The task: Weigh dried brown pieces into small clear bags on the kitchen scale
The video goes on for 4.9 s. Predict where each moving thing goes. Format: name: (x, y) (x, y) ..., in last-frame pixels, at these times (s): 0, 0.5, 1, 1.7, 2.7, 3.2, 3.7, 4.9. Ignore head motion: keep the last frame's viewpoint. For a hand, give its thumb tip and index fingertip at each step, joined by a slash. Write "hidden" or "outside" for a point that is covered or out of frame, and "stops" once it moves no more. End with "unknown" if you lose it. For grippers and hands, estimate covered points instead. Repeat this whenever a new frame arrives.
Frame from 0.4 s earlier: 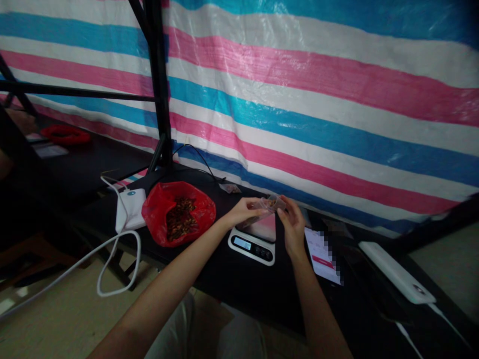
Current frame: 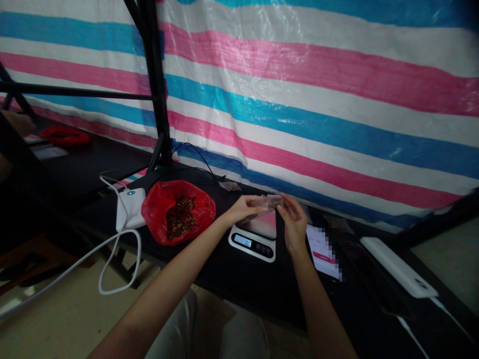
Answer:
small clear zip bag: (258, 205) (259, 209) (260, 207) (255, 215) (247, 215) stops
small clear plastic cup: (274, 201) (275, 202) (277, 200) (293, 198) (190, 223) (184, 226) (183, 222) (280, 202)
red plastic bag of dried brown pieces: (178, 212) (178, 212) (178, 212) (178, 212) (182, 211) (179, 212) (171, 214) (185, 205)
left hand: (268, 210)/(269, 204) (269, 213)/(270, 207) (269, 213)/(269, 201) (249, 209)/(255, 205) (158, 234)/(164, 232) (159, 226)/(169, 231) (163, 238)/(156, 220) (205, 219)/(199, 219)
right hand: (279, 206)/(283, 196) (281, 206)/(283, 195) (283, 204)/(285, 194) (297, 201)/(293, 199) (196, 227)/(187, 221) (188, 232)/(179, 223) (185, 229)/(185, 216) (281, 206)/(282, 196)

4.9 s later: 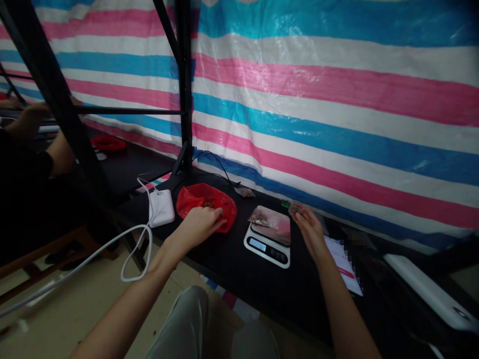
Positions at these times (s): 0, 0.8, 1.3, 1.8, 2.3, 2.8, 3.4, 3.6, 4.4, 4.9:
small clear zip bag: (262, 219) (274, 218) (274, 212) (274, 212) (272, 213) (274, 214) (267, 221) stops
small clear plastic cup: (295, 209) (299, 208) (293, 206) (286, 210) (286, 209) (299, 206) (307, 208) (306, 208) (301, 213) (303, 217)
left hand: (224, 220)/(218, 220) (281, 231)/(286, 212) (283, 216)/(285, 205) (286, 221)/(284, 215) (285, 221)/(285, 212) (282, 225)/(284, 206) (269, 200)/(271, 199) (269, 201)/(270, 201) stops
right hand: (296, 214)/(296, 204) (303, 212)/(300, 203) (296, 212)/(298, 204) (292, 214)/(296, 200) (293, 215)/(294, 206) (306, 212)/(309, 202) (310, 212)/(311, 207) (309, 212)/(309, 211) (301, 213)/(306, 205) (300, 216)/(306, 214)

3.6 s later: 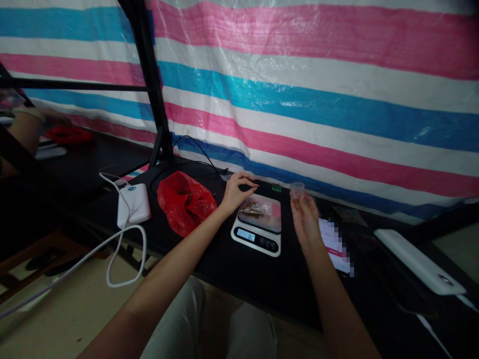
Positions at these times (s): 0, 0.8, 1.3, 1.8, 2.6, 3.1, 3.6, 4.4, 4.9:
small clear zip bag: (255, 209) (255, 209) (255, 209) (255, 209) (264, 208) (256, 191) (255, 190) (264, 209) (264, 209)
small clear plastic cup: (297, 191) (292, 197) (295, 201) (294, 201) (291, 197) (286, 198) (285, 198) (293, 199) (294, 200)
left hand: (257, 187)/(258, 186) (255, 189)/(257, 189) (257, 190)/(258, 190) (255, 189)/(258, 190) (269, 221)/(273, 204) (265, 188)/(265, 181) (265, 187)/(265, 175) (250, 182)/(250, 182) (249, 185)/(252, 186)
right hand: (301, 196)/(301, 194) (292, 197)/(297, 188) (291, 200)/(297, 197) (287, 201)/(296, 193) (287, 200)/(293, 191) (282, 200)/(286, 191) (282, 201)/(285, 191) (288, 200)/(294, 191) (287, 199)/(294, 191)

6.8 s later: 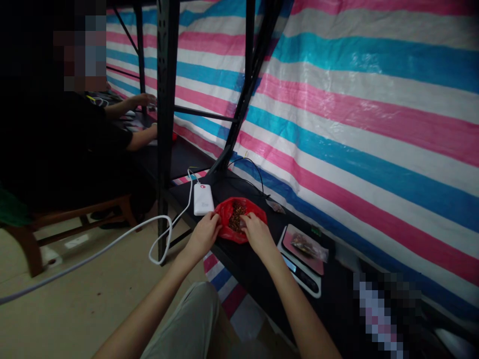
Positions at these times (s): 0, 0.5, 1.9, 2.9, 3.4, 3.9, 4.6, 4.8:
small clear zip bag: (308, 246) (308, 246) (318, 250) (312, 239) (311, 240) (312, 235) (305, 242) (302, 241)
small clear plastic cup: (243, 222) (239, 221) (341, 241) (337, 235) (334, 234) (341, 238) (339, 250) (334, 253)
left hand: (220, 225)/(222, 225) (222, 221)/(223, 220) (326, 261)/(329, 249) (324, 241)/(321, 232) (324, 242)/(321, 232) (321, 236)/(320, 228) (315, 234)/(315, 232) (307, 218)/(307, 217)
right hand: (244, 228)/(239, 217) (238, 224)/(235, 214) (345, 241)/(345, 234) (339, 240)/(344, 230) (339, 241)/(343, 232) (348, 241)/(350, 231) (338, 249)/(343, 242) (333, 250)/(334, 247)

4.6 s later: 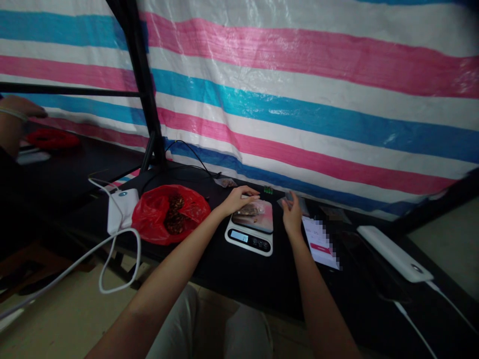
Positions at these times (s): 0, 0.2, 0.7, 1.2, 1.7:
left hand: (258, 197)/(259, 194) (248, 184)/(250, 184) (244, 185)/(246, 185) stops
right hand: (284, 201)/(288, 192) (280, 204)/(281, 200) (267, 208)/(265, 203) (257, 222)/(254, 222) (260, 215)/(258, 217)

